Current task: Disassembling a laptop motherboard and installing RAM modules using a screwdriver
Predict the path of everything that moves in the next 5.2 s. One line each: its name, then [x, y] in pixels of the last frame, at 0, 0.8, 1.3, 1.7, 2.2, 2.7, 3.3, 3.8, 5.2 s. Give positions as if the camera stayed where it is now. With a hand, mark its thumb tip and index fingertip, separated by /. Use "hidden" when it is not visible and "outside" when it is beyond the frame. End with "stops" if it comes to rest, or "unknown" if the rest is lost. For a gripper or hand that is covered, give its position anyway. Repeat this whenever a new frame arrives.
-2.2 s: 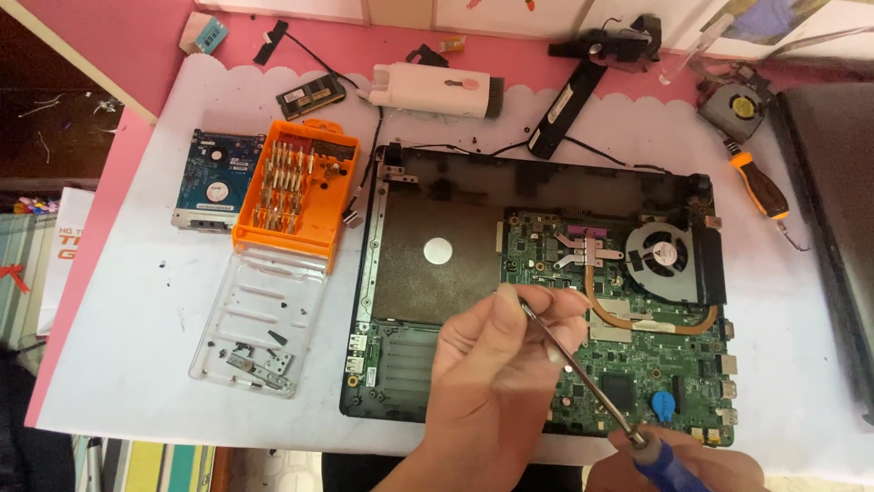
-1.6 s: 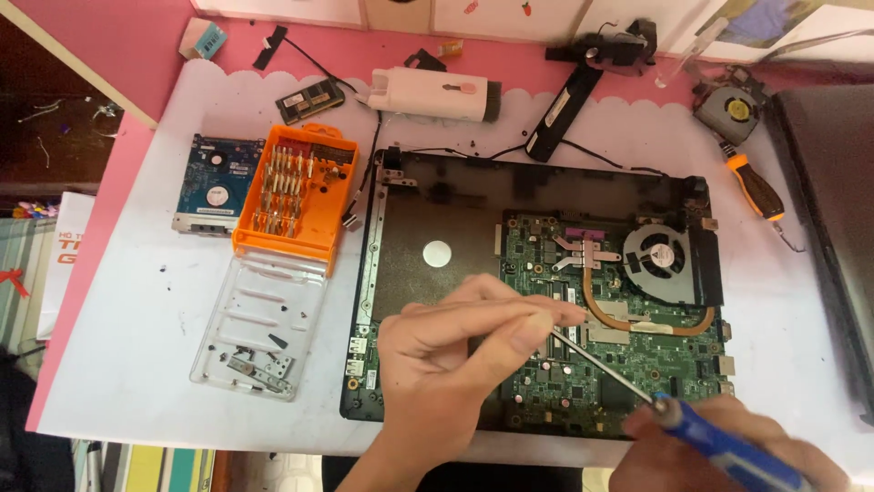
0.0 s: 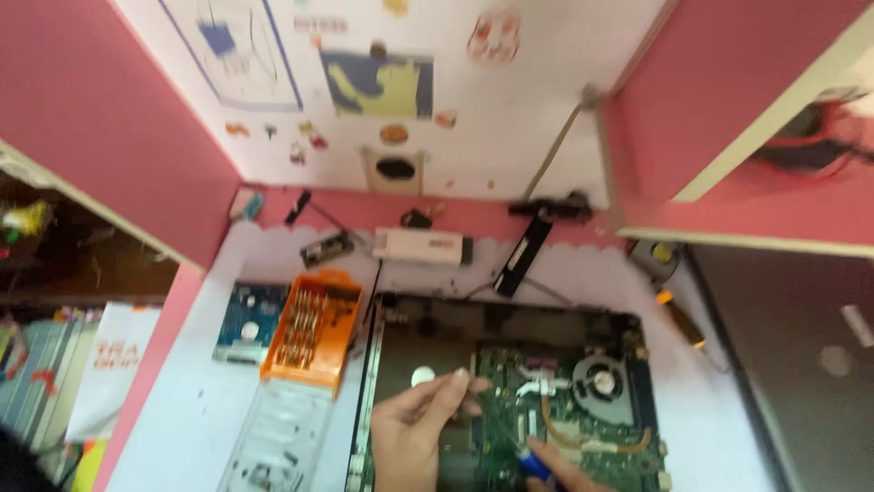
blue-handled screwdriver: hidden [523, 456] [522, 454] [525, 456] [538, 460] [550, 466] [572, 482] [583, 490] outside
left hand: [460, 378]/[474, 380] [457, 379]/[476, 387] [454, 375]/[477, 382] [454, 380]/[477, 394] [465, 389]/[486, 408] [473, 398]/[491, 414] [501, 427]/[508, 440] [508, 440]/[511, 452] [517, 440]/[511, 427]

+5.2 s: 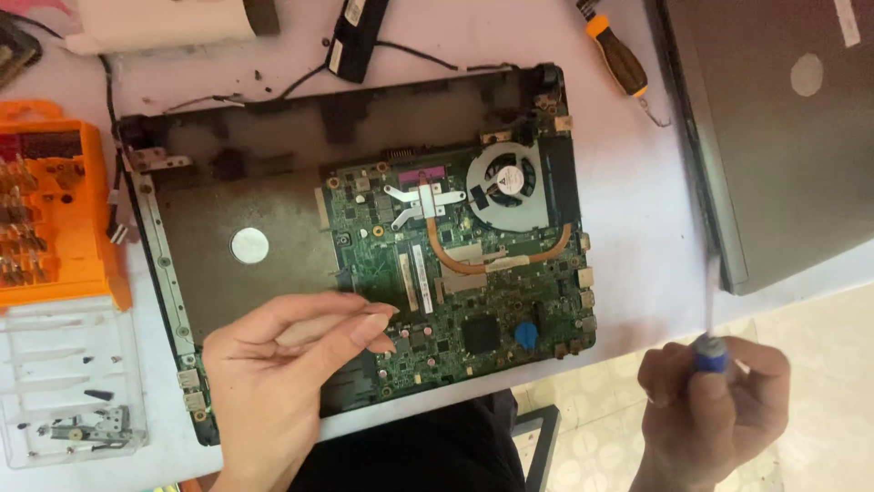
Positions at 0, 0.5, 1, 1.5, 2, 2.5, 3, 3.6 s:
blue-handled screwdriver: [709, 347] [502, 377] [470, 434] [539, 425] [486, 385] [462, 388] [435, 388] [446, 384]
left hand: [375, 319]/[365, 302] [389, 329]/[394, 312] [383, 369]/[387, 364] [350, 319]/[388, 331] [256, 313]/[319, 345] [245, 329]/[290, 351] [282, 323]/[293, 339] [334, 339]/[333, 347]
right hand: [703, 363]/[709, 352] [514, 394]/[538, 367] [482, 457]/[496, 429] [539, 461]/[566, 436] [530, 424]/[544, 377] [507, 422]/[531, 382] [481, 410]/[481, 351] [478, 391]/[498, 362]

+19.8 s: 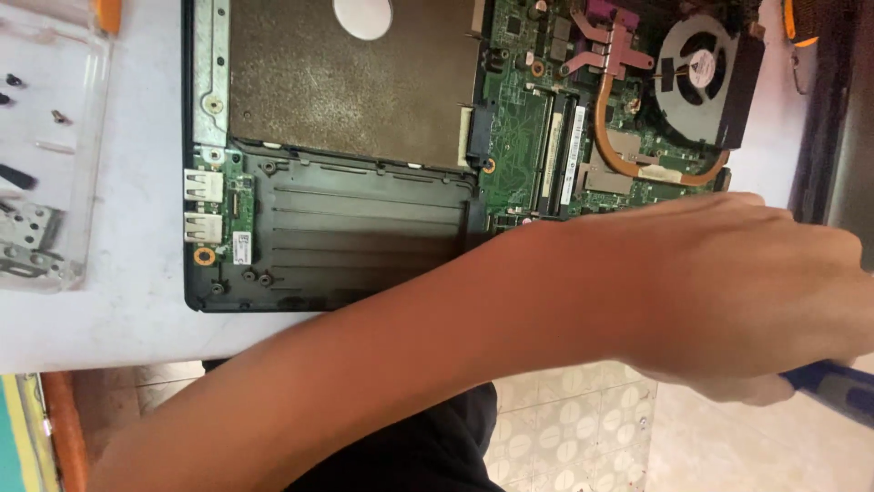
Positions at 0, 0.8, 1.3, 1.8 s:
left hand: [772, 348]/[784, 335] [805, 413]/[829, 372] [818, 288]/[759, 369] [797, 436]/[798, 391]

